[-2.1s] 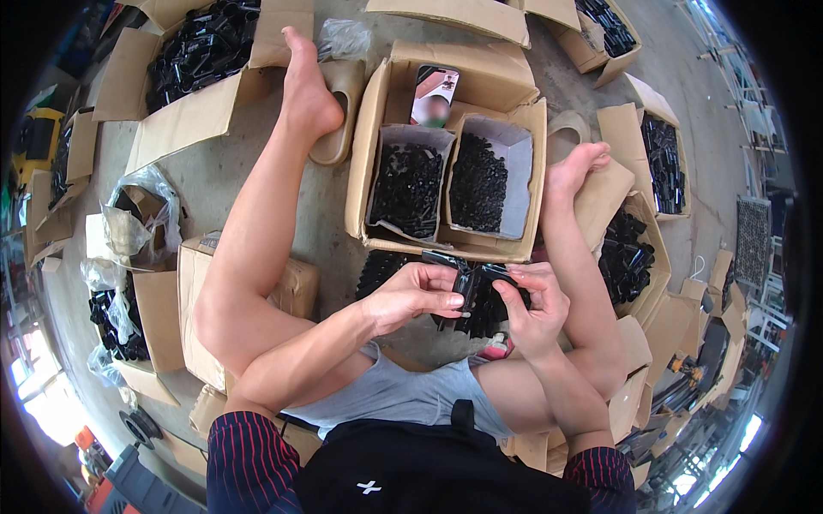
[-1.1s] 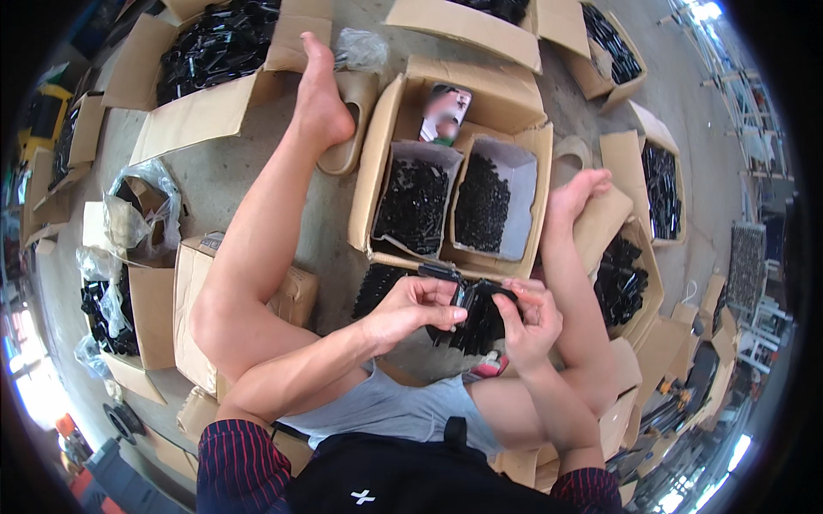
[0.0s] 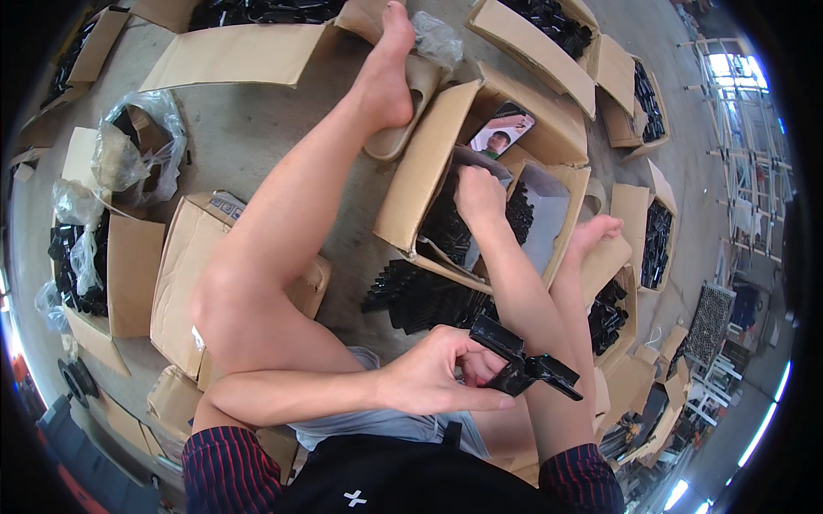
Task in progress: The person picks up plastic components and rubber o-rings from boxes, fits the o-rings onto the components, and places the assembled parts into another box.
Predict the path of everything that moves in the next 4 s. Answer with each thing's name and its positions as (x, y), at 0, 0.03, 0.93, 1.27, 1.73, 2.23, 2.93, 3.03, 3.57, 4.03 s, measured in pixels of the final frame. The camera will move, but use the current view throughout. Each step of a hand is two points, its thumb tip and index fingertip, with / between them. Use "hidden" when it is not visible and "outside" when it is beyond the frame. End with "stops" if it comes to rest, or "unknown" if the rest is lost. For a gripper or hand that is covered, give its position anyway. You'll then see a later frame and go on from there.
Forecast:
black pipe joint assembly: (522, 366) (522, 366) (478, 231) (498, 255) (498, 261) (501, 288) (475, 254) (475, 256) (459, 218) (463, 223)
small black bolt: hidden hidden (515, 246) (525, 270) (513, 275) (519, 306) hidden hidden hidden hidden
left hand: (504, 403)/(510, 378) (505, 402)/(511, 377) (477, 270)/(487, 251) (492, 284)/(492, 272) (490, 305)/(498, 271) (495, 329)/(499, 292) (466, 256)/(472, 247) (465, 255)/(474, 253) (453, 225)/(451, 220) (458, 237)/(453, 230)
right hand: (467, 183)/(465, 182) (468, 183)/(466, 182) (515, 243)/(518, 231) (522, 276)/(535, 265) (509, 281)/(522, 279) (509, 312)/(522, 308) (485, 254)/(477, 245) (483, 255)/(475, 244) (518, 220)/(521, 213) (499, 215)/(500, 208)

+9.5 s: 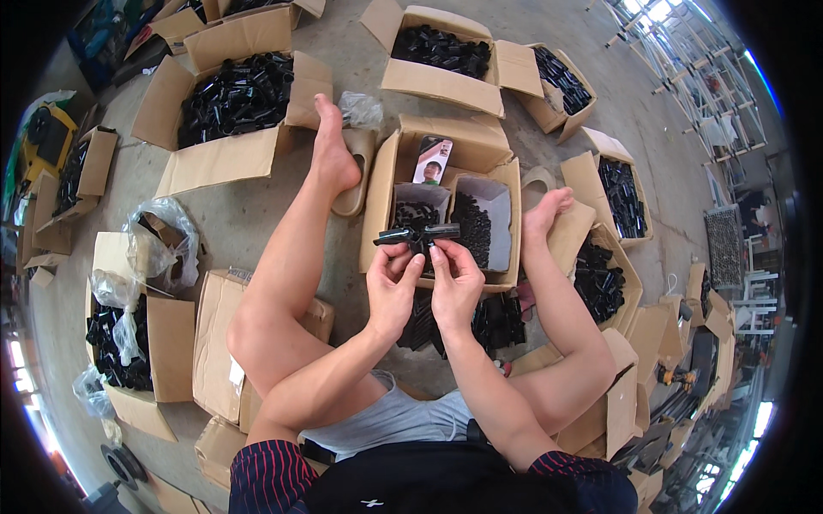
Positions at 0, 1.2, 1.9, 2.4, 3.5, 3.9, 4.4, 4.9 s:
black pipe joint assembly: (418, 238) (419, 239) (421, 237) (423, 237) (425, 245) (420, 257) (408, 261) (424, 262)
left hand: (420, 259)/(409, 250) (421, 260)/(410, 251) (422, 260)/(411, 249) (423, 261)/(412, 251) (426, 268)/(416, 259) (421, 278)/(412, 267) (412, 282)/(405, 271) (420, 281)/(412, 270)
right hand: (436, 248)/(437, 242) (433, 248)/(436, 247) (431, 244)/(436, 245) (434, 250)/(436, 245) (437, 256)/(439, 254) (433, 268)/(434, 268) (426, 273)/(428, 271) (435, 275)/(435, 271)

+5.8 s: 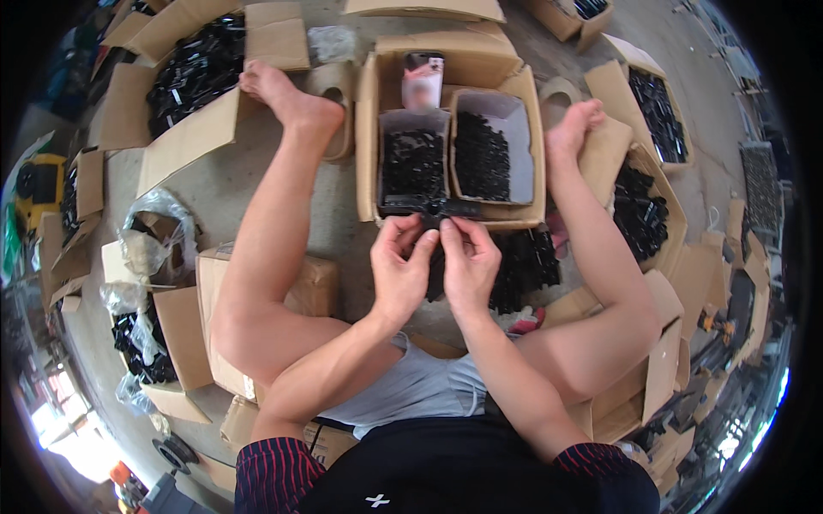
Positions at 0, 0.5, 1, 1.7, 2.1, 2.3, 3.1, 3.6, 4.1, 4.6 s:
black pipe joint assembly: (431, 211) (448, 206) (458, 224) (403, 203) (414, 200) (419, 203) (451, 224) (443, 223) (363, 186) (311, 184)
black pipe clamp half: hidden hidden hidden (503, 275) (495, 274) (496, 273) (501, 259) (472, 268) (390, 232) hidden
left hand: (432, 233)/(423, 219) (446, 230)/(435, 215) (444, 220)/(447, 209) (414, 217)/(407, 188) (424, 214)/(420, 185) (426, 215)/(425, 189) (452, 236)/(465, 222) (443, 235)/(457, 218) (374, 206)/(371, 181) (331, 214)/(302, 169)
right hand: (446, 224)/(446, 219) (474, 208)/(472, 192) (468, 242)/(483, 223) (491, 275)/(505, 270) (480, 282)/(496, 268) (481, 284)/(498, 266) (527, 297)/(523, 268) (481, 278)/(476, 257) (476, 218)/(473, 177) (411, 153)/(409, 149)

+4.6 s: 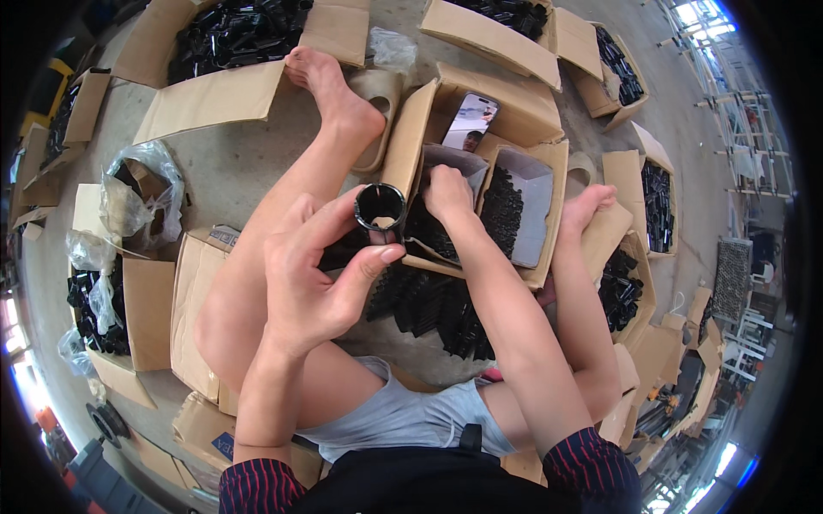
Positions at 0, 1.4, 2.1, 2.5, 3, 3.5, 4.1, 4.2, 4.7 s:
black pipe joint assembly: (381, 212) (437, 236) (456, 243) (464, 251) (460, 249) (457, 265) (467, 276) (465, 270) (458, 243)
black pipe clamp half: hidden hidden hidden hidden hidden hidden (464, 315) (458, 305) (461, 286)
small black bolt: hidden (462, 250) (475, 259) (478, 264) hidden hidden hidden hidden hidden
left hand: (393, 251)/(376, 193) (441, 262)/(446, 230) (455, 278)/(450, 232) (461, 286)/(447, 236) (445, 270)/(445, 232) (455, 282)/(446, 255) (457, 263)/(462, 275) (451, 258)/(459, 271) (438, 241)/(444, 246)
right hand: (434, 188)/(432, 183) (461, 261)/(473, 261) (473, 270)/(480, 265) (477, 273)/(482, 269) (449, 268)/(460, 252) (458, 262)/(450, 266) (493, 253)/(490, 243) (519, 227)/(517, 217) (494, 222)/(499, 216)

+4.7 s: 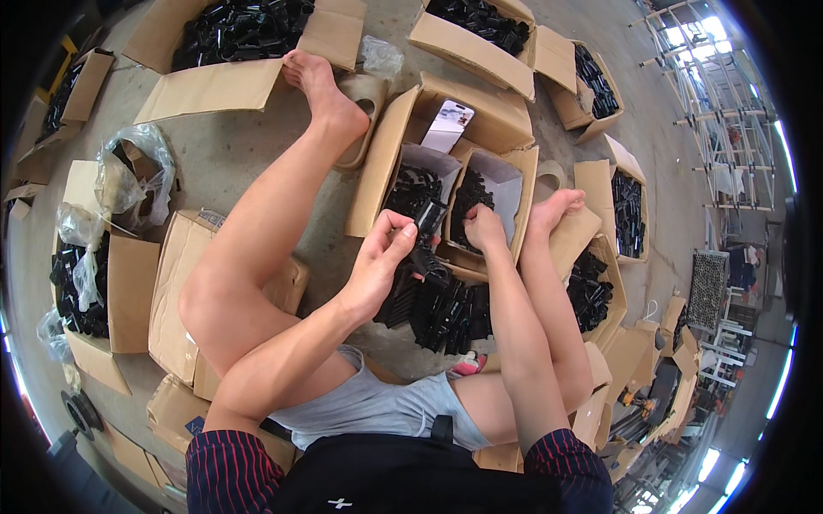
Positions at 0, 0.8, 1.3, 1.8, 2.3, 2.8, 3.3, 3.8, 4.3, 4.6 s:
small black nut: hidden (487, 206) (464, 233) (440, 238) (438, 234) (435, 236) hidden hidden hidden hidden
left hand: (410, 224)/(416, 231) (417, 229)/(416, 227) (422, 233)/(411, 228) (420, 235)/(408, 226) (420, 237)/(408, 227) (421, 238)/(409, 227) (424, 240)/(411, 227) (423, 239)/(410, 228) (415, 240)/(407, 227) (409, 235)/(401, 229)
right hand: (466, 222)/(470, 216) (481, 209)/(473, 221) (464, 236)/(461, 229) (442, 245)/(444, 234) (439, 241)/(437, 234) (439, 244)/(438, 236) (440, 242)/(438, 244) (439, 242)/(439, 244) (434, 241)/(435, 245) (429, 248)/(433, 245)

